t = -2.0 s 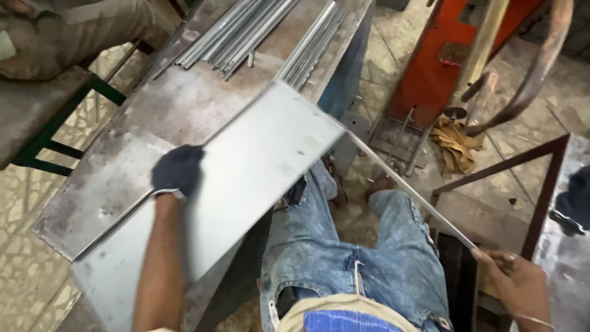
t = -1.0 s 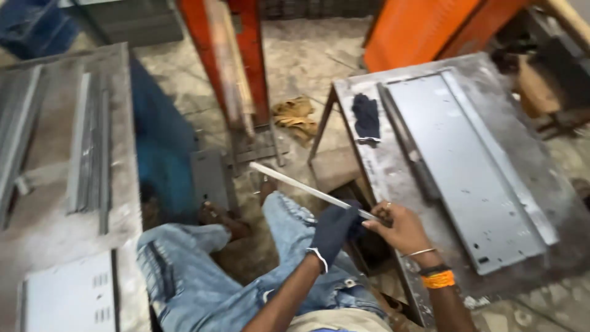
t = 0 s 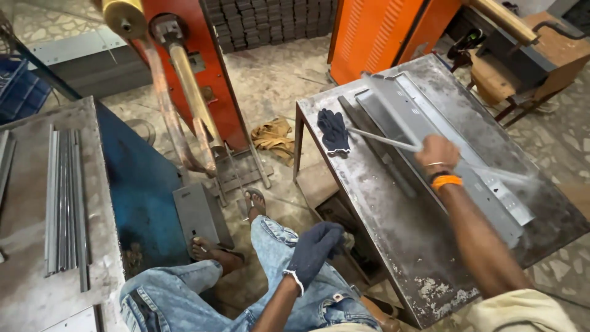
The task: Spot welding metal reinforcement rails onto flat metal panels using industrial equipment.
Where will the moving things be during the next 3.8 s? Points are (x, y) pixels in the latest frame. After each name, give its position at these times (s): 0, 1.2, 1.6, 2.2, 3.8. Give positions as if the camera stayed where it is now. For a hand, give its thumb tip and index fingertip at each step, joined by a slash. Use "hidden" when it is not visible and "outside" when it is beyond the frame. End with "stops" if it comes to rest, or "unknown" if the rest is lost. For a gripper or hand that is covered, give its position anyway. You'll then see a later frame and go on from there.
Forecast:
long metal spacer bar: (433, 154) hidden hidden (221, 117) (210, 108)
grey vented metal panel: (438, 157) (209, 222) (200, 189) (219, 179) (214, 157)
left hand: (336, 230)/(342, 231) (228, 257)/(222, 246) (232, 227)/(231, 207) (236, 222)/(228, 200) (76, 270)/(69, 274)
right hand: (421, 154)/(427, 150) (436, 136)/(436, 138) unknown

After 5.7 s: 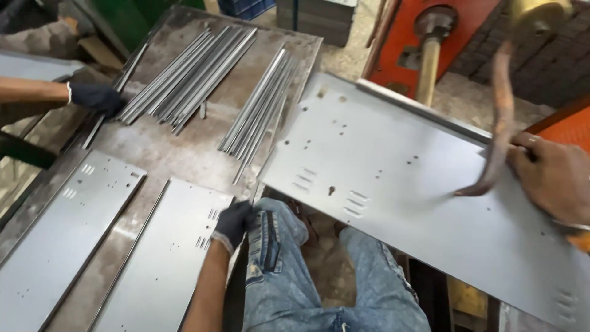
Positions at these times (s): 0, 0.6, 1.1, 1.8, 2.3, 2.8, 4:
long metal spacer bar: hidden (504, 154) (506, 160) (500, 156) (491, 153) (505, 157) (484, 205)
grey vented metal panel: hidden (472, 222) (487, 231) (474, 225) (472, 226) (472, 223) (453, 272)
thin metal reinforcement rail: (272, 152) (278, 187) (489, 155) (502, 152) (496, 153) (506, 153) (481, 196)
left hand: (245, 202)/(251, 205) (130, 231)/(142, 214) (374, 144)/(368, 143) (342, 121)/(340, 111) (341, 112)/(347, 99) (350, 121)/(341, 119) (325, 160)/(322, 154)

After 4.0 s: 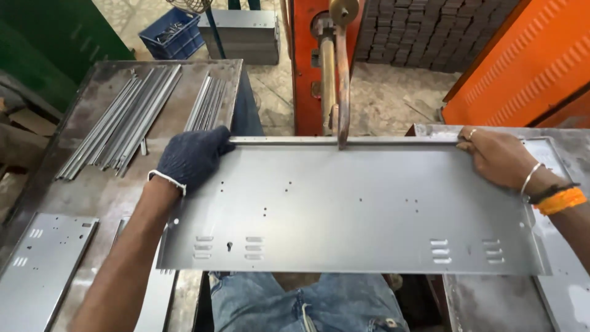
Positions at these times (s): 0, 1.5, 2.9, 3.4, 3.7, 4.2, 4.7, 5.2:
long metal spacer bar: (355, 147) (426, 151) (330, 143) (303, 147) (299, 147) (259, 152) (238, 150) (260, 200)
grey vented metal panel: (350, 205) (417, 209) (331, 202) (293, 206) (279, 207) (242, 218) (220, 208) (253, 269)
thin metal reinforcement rail: (350, 140) (426, 144) (328, 137) (300, 142) (294, 141) (256, 150) (232, 145) (253, 202)
left hand: (226, 147)/(223, 144) (300, 141)/(298, 134) (219, 149)/(206, 142) (326, 150)/(317, 149) (330, 154)/(315, 153) (303, 156)/(274, 162) (280, 153)/(251, 159) (300, 199)/(275, 203)
right hand: (464, 146)/(466, 144) (435, 148)/(447, 142) (397, 140)/(401, 136) (369, 148)/(375, 145) (364, 151)/(369, 149) (373, 153)/(376, 149) (379, 152)/(371, 149) (387, 180)/(382, 172)

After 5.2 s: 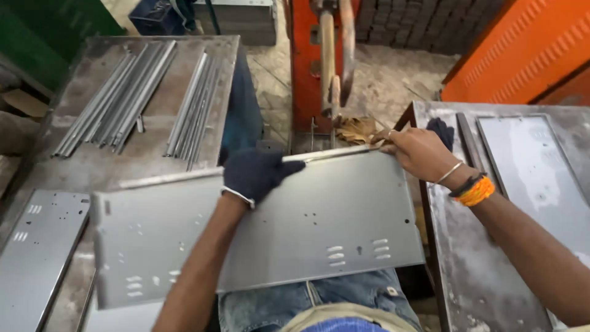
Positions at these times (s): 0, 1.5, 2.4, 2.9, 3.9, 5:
long metal spacer bar: (263, 169) (410, 174) (322, 205) (509, 272) outside outside
grey vented metal panel: (258, 226) (230, 262) (141, 241) stops
blotchy grey vented metal panel: (539, 189) (539, 189) (539, 189) (539, 189) outside outside
thin metal reinforcement rail: (256, 167) (165, 237) (110, 231) stops
left hand: (304, 167)/(279, 172) (210, 218)/(210, 218) (281, 186)/(291, 184) (451, 215)/(453, 211) (465, 194)/(466, 199) (458, 141)/(453, 137)
right hand: (391, 150)/(386, 143) (450, 203)/(457, 203) (358, 224)/(362, 222) (489, 236)/(492, 226) outside outside/(584, 152)

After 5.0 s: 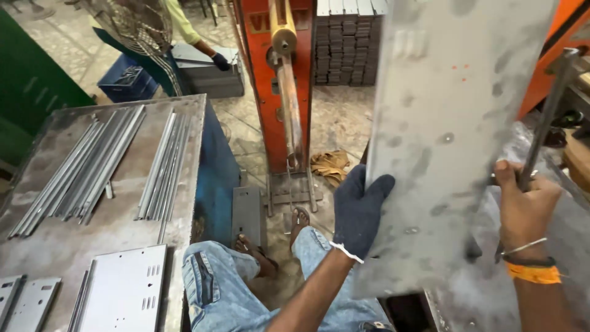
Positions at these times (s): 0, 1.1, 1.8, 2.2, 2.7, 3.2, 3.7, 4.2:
long metal spacer bar: (535, 152) (450, 131) (300, 119) (311, 112) (320, 112) (322, 116) (308, 116) (300, 118)
blotchy grey vented metal panel: (447, 129) (300, 169) (278, 163) (273, 160) (288, 159) (292, 164) (304, 170) (301, 170)
thin metal reinforcement rail: hidden hidden hidden (117, 181) (158, 165) (161, 200) (80, 160) (219, 179)
left hand: (389, 180)/(386, 177) (289, 209)/(294, 190) (288, 213)/(290, 195) (252, 220)/(255, 209) (155, 219)/(156, 220) (169, 258)/(169, 260) (105, 280)/(118, 270) (103, 216)/(107, 210)
right hand: (502, 163)/(500, 173) (471, 141)/(468, 144) (286, 127)/(296, 96) (329, 108)/(336, 102) (330, 118)/(331, 110) (325, 119)/(327, 112) (312, 117)/(316, 111) (305, 118)/(307, 112)

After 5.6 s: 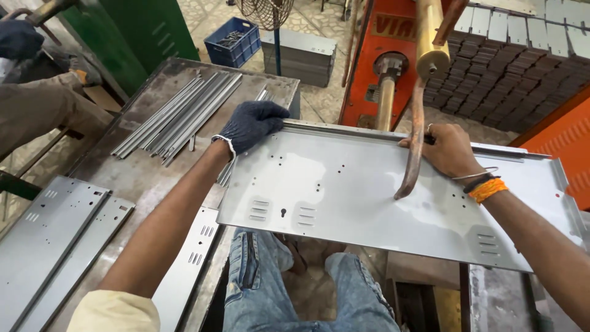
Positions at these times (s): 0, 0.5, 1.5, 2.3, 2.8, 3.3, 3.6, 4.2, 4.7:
long metal spacer bar: (406, 141) (405, 145) (404, 173) (403, 194) (470, 206) (491, 216) (477, 213) (478, 211) (519, 219)
blotchy grey vented metal panel: (392, 192) (370, 196) (394, 243) (405, 267) (451, 273) (469, 282) (455, 277) (463, 280) (497, 288)
thin metal reinforcement rail: (401, 136) (407, 140) (415, 171) (413, 193) (478, 205) (500, 213) (484, 210) (484, 208) (525, 218)
left hand: (282, 125)/(286, 116) (287, 128)/(290, 120) (279, 159)/(289, 148) (283, 175)/(287, 168) (324, 173)/(327, 165) (351, 180)/(352, 175) (343, 178)/(349, 172) (346, 183)/(341, 178) (380, 167)/(380, 171)
right hand: (405, 147)/(424, 146) (420, 145)/(423, 139) (530, 201)/(535, 199) (539, 224)/(543, 224) (475, 210)/(491, 213) (497, 216)/(511, 220) (488, 215)/(497, 217) (485, 218)/(497, 218) (520, 222)/(544, 218)

